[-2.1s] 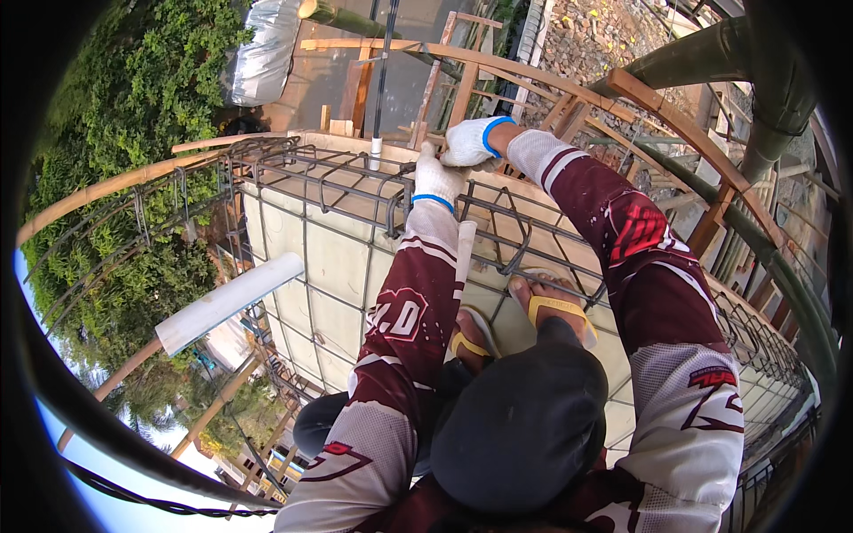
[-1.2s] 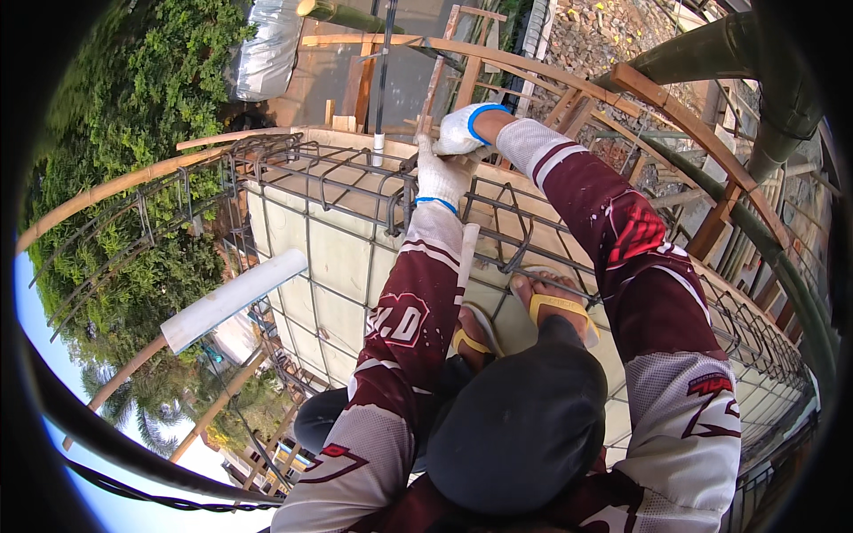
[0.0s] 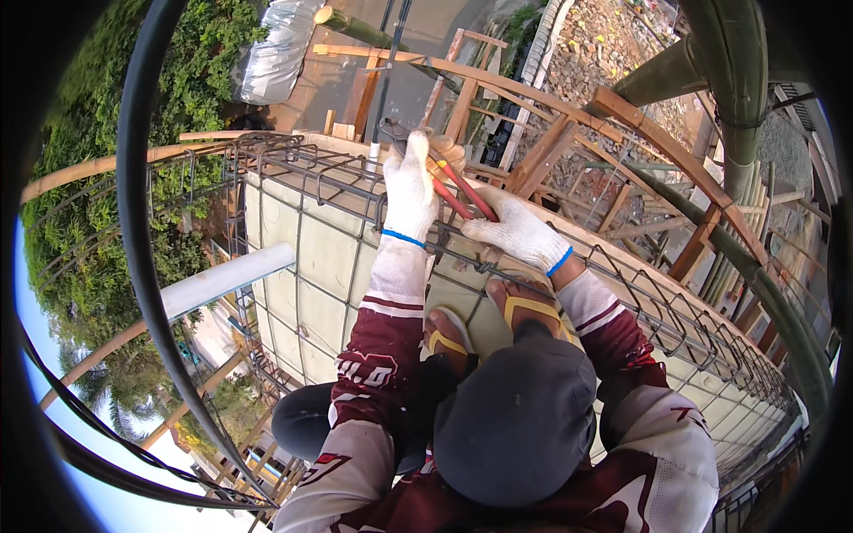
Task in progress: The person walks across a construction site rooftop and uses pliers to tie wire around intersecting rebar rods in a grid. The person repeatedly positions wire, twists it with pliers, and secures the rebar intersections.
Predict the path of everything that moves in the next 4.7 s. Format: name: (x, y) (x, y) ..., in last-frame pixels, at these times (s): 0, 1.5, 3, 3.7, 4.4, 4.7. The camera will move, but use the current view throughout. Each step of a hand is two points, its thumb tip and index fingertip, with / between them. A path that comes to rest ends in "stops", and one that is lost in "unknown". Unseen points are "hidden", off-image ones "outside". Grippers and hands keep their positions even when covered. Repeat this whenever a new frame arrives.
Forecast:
red-handled pliers: (437, 171) (407, 179) (410, 226) (382, 211) (406, 216) (443, 178)
thin tie wire: hidden hidden (318, 162) (326, 156) (309, 147) (279, 172)
left hand: (417, 132)/(426, 130) (421, 139)/(414, 156) (340, 163)/(345, 184) (332, 168)/(331, 150) (300, 153)/(316, 144) (268, 175)/(282, 169)
right hand: (464, 223)/(470, 204) (420, 245)/(422, 226) (439, 278)/(414, 262) (433, 273)/(416, 257) (462, 269)/(443, 253) (465, 216)/(454, 192)

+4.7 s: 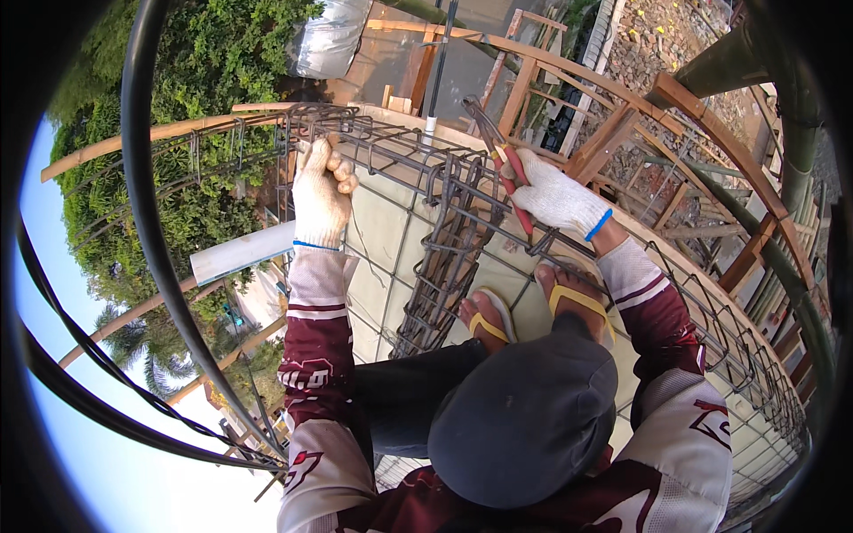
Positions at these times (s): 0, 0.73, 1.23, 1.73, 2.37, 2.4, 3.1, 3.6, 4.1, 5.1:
red-handled pliers: (498, 153) (475, 125) (470, 136) (463, 125) (408, 106) (409, 109) (437, 87) (574, 129) (542, 157) outside
thin tie wire: (328, 139) (338, 210) (348, 205) (368, 202) (362, 257) (364, 252) hidden hidden hidden hidden
left hand: (317, 141)/(331, 136) (326, 210)/(337, 210) (338, 204)/(350, 204) (354, 203)/(367, 204) (346, 253)/(361, 253) (347, 251)/(362, 251) (392, 173)/(403, 171) (451, 65)/(465, 64) (409, 29)/(424, 21) (434, 481)/(440, 466)
right hand: (519, 194)/(509, 169) (496, 145)/(487, 124) (496, 150)/(485, 140) (483, 135)/(470, 124) (427, 131)/(426, 127) (428, 132)/(427, 127) (453, 122)/(465, 104) (561, 142)/(566, 142) (508, 128)/(512, 135) outside

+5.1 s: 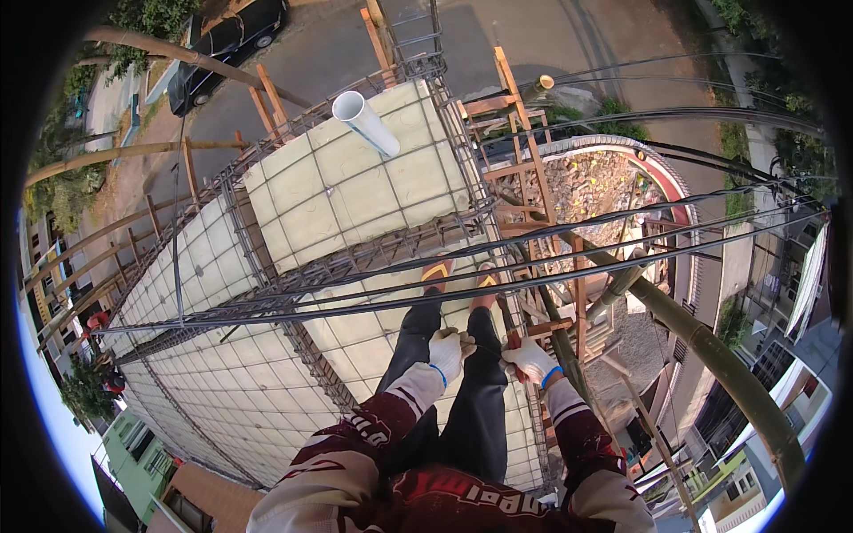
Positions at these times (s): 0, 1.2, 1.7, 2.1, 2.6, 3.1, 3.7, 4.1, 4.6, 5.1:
red-handled pliers: (514, 352) (754, 483) (772, 473) hidden hidden (763, 495) outside hidden hidden hidden
left hand: (456, 336)/(455, 329) (305, 414)/(307, 415) (276, 419)/(280, 407) (177, 496)/(179, 481) (189, 402)/(198, 394) (143, 147)/(156, 148) outside outside (322, 4)/(319, 9) outside
right hand: (503, 356)/(504, 354) (772, 478)/(763, 473) unknown

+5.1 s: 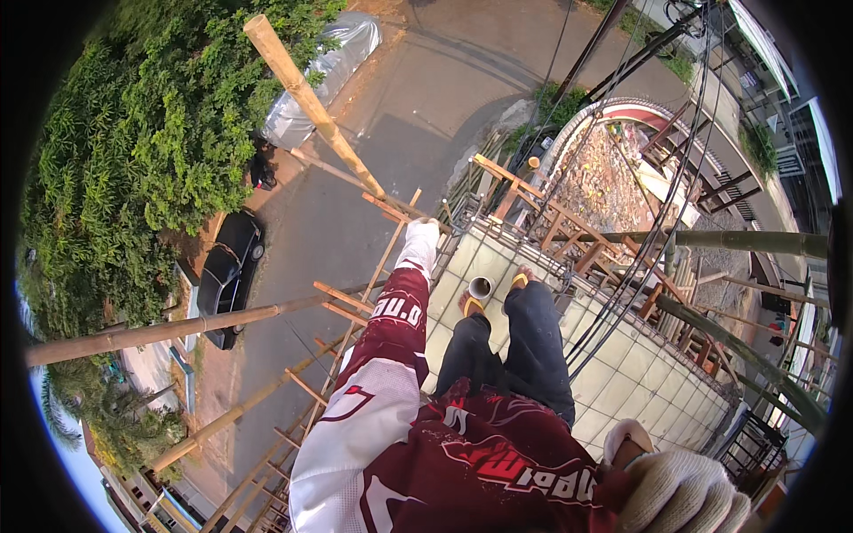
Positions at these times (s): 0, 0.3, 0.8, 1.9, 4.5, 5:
red-handled pliers: (613, 490) (700, 425) (802, 300) hidden (771, 373) (617, 223)
thin tie wire: hidden hidden hidden hidden (397, 406) outside
left hand: (433, 221)/(433, 225) (409, 227)/(404, 232) (438, 240)/(469, 267) outside unknown

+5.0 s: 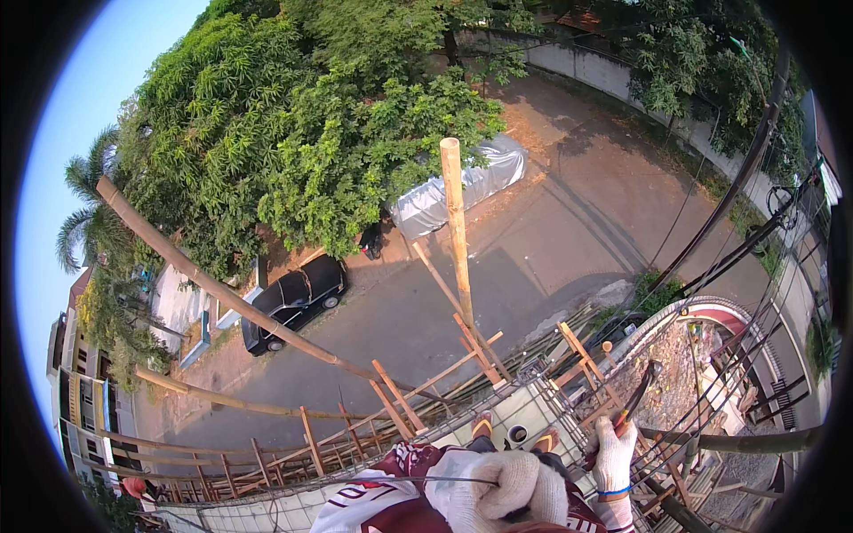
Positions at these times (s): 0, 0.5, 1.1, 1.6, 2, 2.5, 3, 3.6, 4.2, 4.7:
red-handled pliers: (632, 404) (611, 395) (572, 435) (550, 453) (519, 456) (523, 465) (516, 475) (557, 452) (558, 448) (561, 446)
thin tie wire: (446, 480) (452, 465) (538, 514) hidden hidden hidden hidden hidden (564, 389) (582, 387)
left hand: (493, 480)/(478, 477) (506, 508)/(492, 497) (614, 506)/(588, 496) (555, 411)/(534, 410) (481, 459)/(471, 454) (447, 465)/(434, 462) (437, 462)/(422, 457) (516, 395)/(511, 397) (557, 390)/(560, 387) (572, 386)/(573, 386)
right hand: (603, 418)/(606, 419) (590, 421)/(594, 427) (572, 454)/(580, 449) (547, 470)/(555, 463) (524, 460)/(537, 456) (510, 482)/(518, 490) (507, 488)/(508, 496) (551, 462)/(555, 465) (551, 456)/(561, 455) (590, 394)/(594, 392)

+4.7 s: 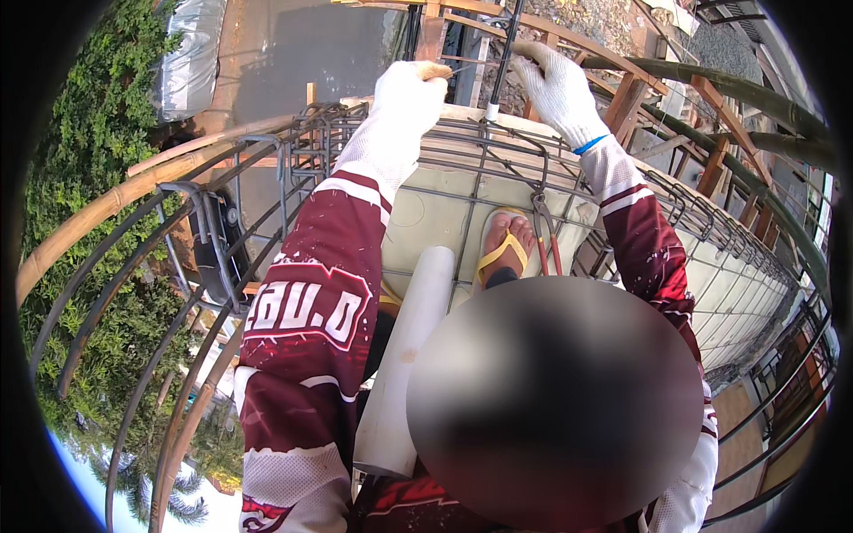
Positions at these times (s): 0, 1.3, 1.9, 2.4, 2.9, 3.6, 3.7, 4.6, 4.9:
thin tie wire: (469, 61) (439, 94) (447, 84) hidden hidden hidden hidden (478, 129) (485, 127)
left hand: (438, 82)/(443, 75) (396, 86)/(399, 85) (417, 103)/(408, 108) (428, 113)/(421, 116) (428, 115)/(420, 118) (438, 133)/(435, 135) (439, 134)/(435, 136) (469, 133)/(458, 137) (476, 129)/(460, 135)
right hand: (513, 65)/(515, 52) (469, 92)/(465, 93) (466, 93)/(463, 93) (439, 110)/(439, 109) (447, 128)/(451, 126) (473, 108)/(478, 110) (475, 108)/(478, 110) (498, 133)/(491, 130) (504, 127)/(496, 125)

